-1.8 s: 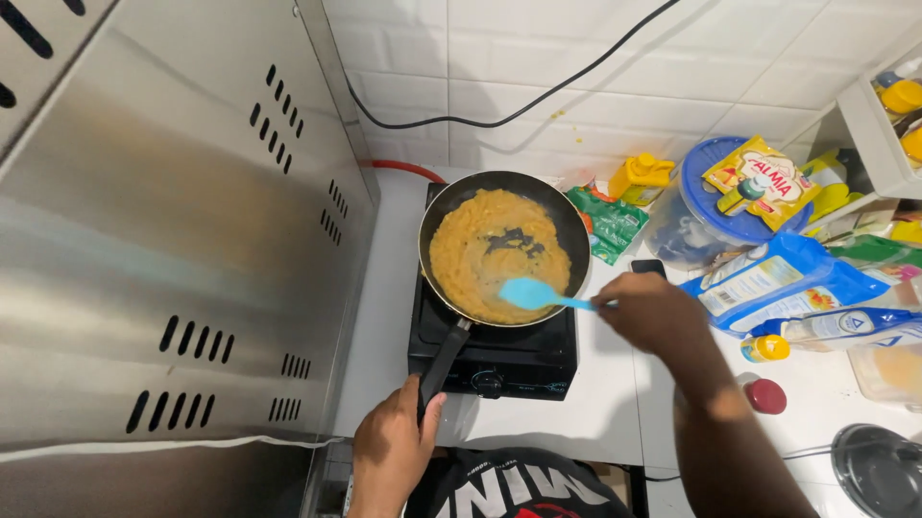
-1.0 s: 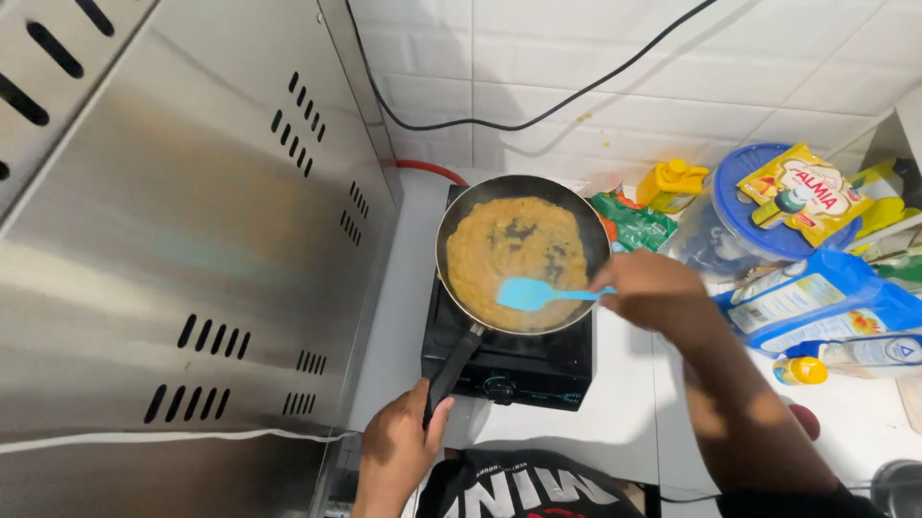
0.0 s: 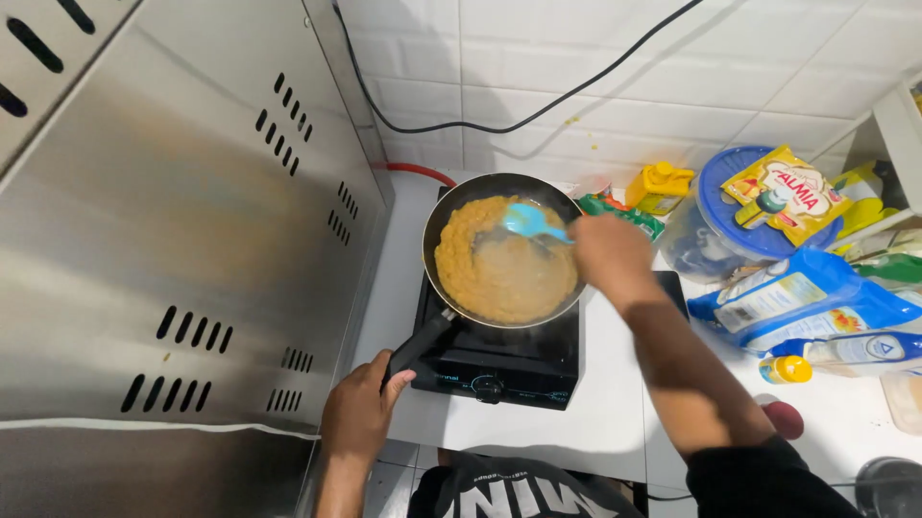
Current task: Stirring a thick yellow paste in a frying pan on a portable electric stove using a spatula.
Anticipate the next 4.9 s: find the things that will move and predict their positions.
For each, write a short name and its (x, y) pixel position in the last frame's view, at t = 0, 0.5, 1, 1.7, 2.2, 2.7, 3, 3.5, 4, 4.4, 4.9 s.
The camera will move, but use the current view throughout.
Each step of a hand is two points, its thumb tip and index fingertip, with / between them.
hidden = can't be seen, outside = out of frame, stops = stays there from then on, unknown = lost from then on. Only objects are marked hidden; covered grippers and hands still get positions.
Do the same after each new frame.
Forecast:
light blue silicone spatula: (552, 230) (525, 231) (592, 265) (503, 239) (511, 278) (559, 254) (558, 291) (583, 264) (531, 228) (545, 271) (459, 192)
left hand: (413, 375)/(394, 369) (403, 372)/(391, 356) (412, 368)/(383, 387) (412, 371)/(384, 383) (411, 369)/(386, 381) (406, 373)/(388, 374) (387, 387)/(376, 383) (385, 395)/(374, 379) (386, 392)/(374, 383) (391, 391)/(374, 366) (402, 382)/(386, 367)
right hand: (594, 253)/(578, 259) (579, 232)/(560, 229) (641, 272)/(620, 267) (523, 259)/(523, 248) (550, 284)/(539, 278) (601, 262)/(587, 254) (601, 298)/(594, 296) (627, 277)/(611, 269) (555, 244)/(547, 240) (606, 264)/(593, 273) (488, 169)/(494, 185)

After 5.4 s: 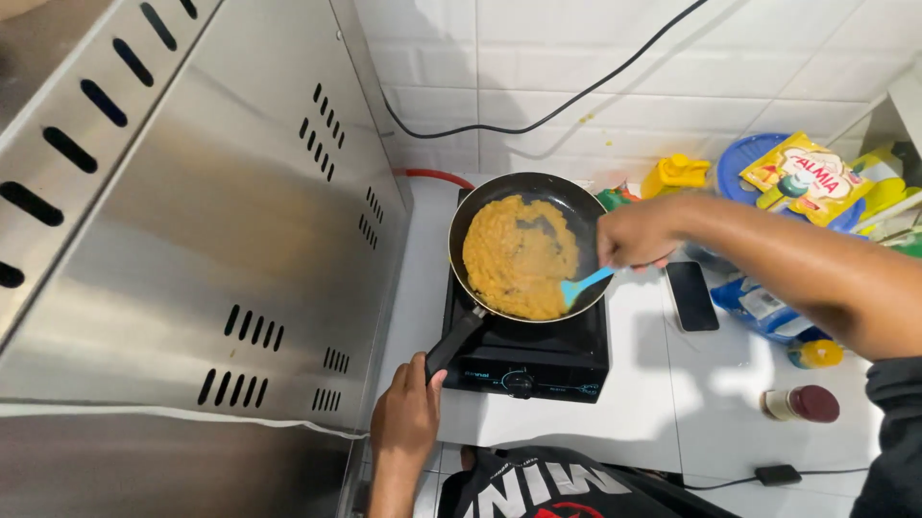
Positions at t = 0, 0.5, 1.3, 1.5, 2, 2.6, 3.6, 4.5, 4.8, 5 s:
light blue silicone spatula: (592, 279) (569, 256) (575, 222) (550, 275) (604, 242) (601, 242) (587, 242) (606, 203) (597, 306) (546, 303)
right hand: (622, 256)/(633, 268) (585, 253)/(581, 269) (597, 239)/(594, 230) (574, 284)/(567, 276) (631, 261)/(621, 250) (628, 269)/(622, 251) (609, 260)/(601, 252) (657, 215)/(624, 199) (635, 321)/(616, 308) (559, 314)/(546, 297)

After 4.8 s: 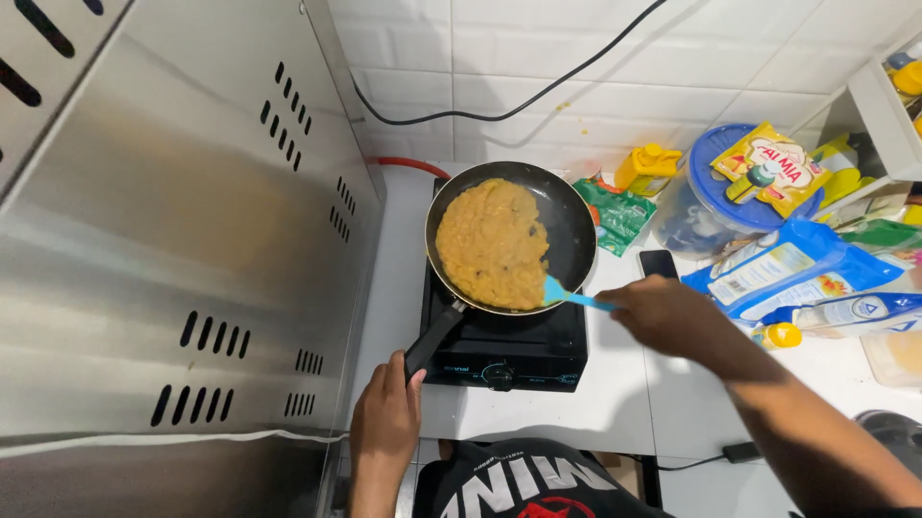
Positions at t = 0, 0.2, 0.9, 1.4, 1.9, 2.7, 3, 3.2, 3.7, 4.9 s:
light blue silicone spatula: (579, 299) (528, 297) (524, 245) (565, 270) (605, 255) (543, 249) (563, 264) (603, 242) (540, 213) (543, 213)
right hand: (617, 314)/(597, 301) (541, 309)/(528, 291) (553, 254)/(548, 249) (592, 281)/(586, 286) (648, 277)/(636, 276) (565, 254)/(555, 257) (587, 269)/(575, 271) (637, 261)/(622, 261) (577, 236)/(567, 242) (563, 230)/(557, 221)

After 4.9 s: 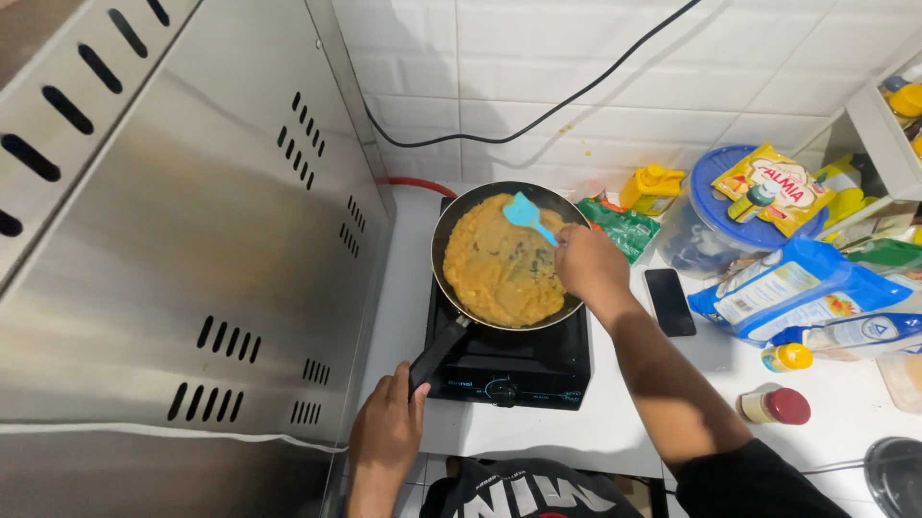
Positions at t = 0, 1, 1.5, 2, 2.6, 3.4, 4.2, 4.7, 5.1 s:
light blue silicone spatula: (543, 230) (541, 299) (484, 296) (525, 310) (494, 322) (558, 286) (537, 231) (586, 267) (576, 252)
left hand: (427, 388)/(407, 366) (428, 390)/(409, 365) (426, 389)/(408, 366) (428, 391)/(409, 367) (426, 390)/(408, 367) (423, 385)/(404, 361) (416, 393)/(397, 367) (416, 391)/(397, 366) (419, 402)/(380, 378)
right hand: (562, 247)/(558, 238) (575, 306)/(568, 301) (522, 331)/(518, 320) (568, 335)/(555, 322) (543, 361)/(525, 332) (595, 293)/(593, 304) (574, 255)/(567, 265) (622, 280)/(612, 271) (649, 277)/(617, 256)

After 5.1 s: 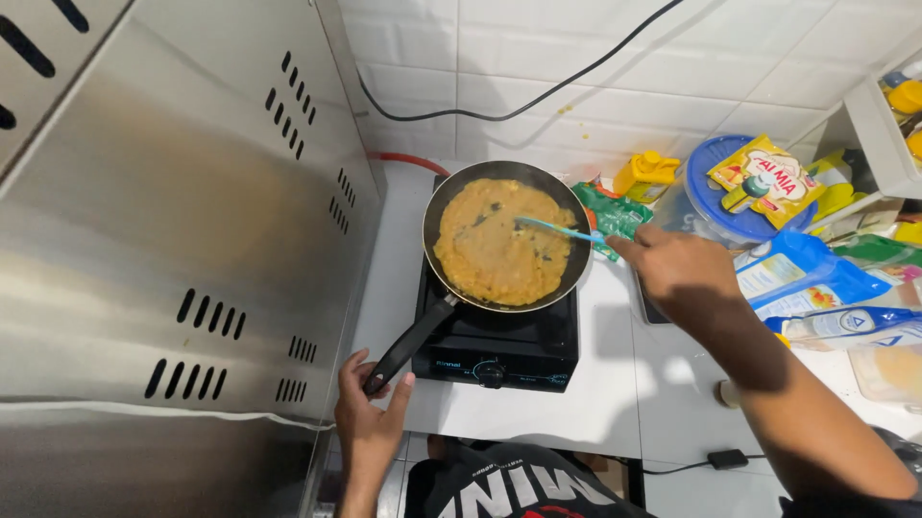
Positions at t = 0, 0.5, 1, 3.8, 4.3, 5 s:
light blue silicone spatula: (571, 233) (560, 255) stops
left hand: (408, 379)/(368, 354) (439, 502)/(427, 487) outside outside unknown
right hand: (644, 260)/(613, 238) (592, 284)/(614, 270) (496, 374)/(501, 361) (518, 388)/(511, 388) outside/(539, 486) (586, 272)/(592, 250)

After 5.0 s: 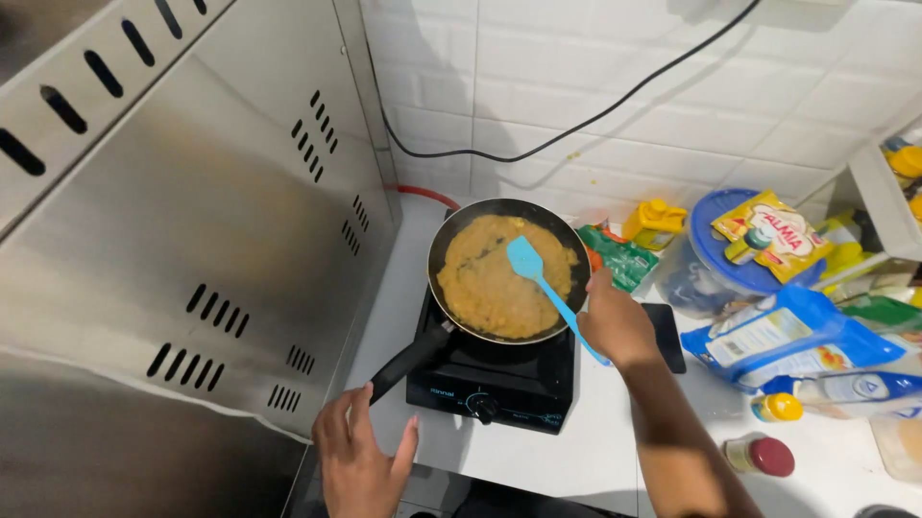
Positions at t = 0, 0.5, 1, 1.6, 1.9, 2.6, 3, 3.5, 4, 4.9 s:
light blue silicone spatula: (556, 301) (564, 266) (522, 277) (589, 278) (543, 293) (525, 297) (572, 231) (523, 323) (511, 286) (553, 321)
left hand: (410, 424)/(369, 393) (406, 382)/(388, 352) (408, 380)/(399, 356) (412, 379)/(397, 356) (409, 381)/(396, 360) (407, 385)/(392, 352) (408, 382)/(390, 362) (409, 385)/(394, 367) stops
right hand: (589, 316)/(596, 295) (583, 282)/(582, 271) (553, 295)/(546, 286) (609, 296)/(601, 279) (590, 308)/(579, 303) (552, 304)/(541, 291) (611, 256)/(597, 242) (529, 336)/(525, 326) (532, 298)/(530, 295) (576, 324)/(572, 317)

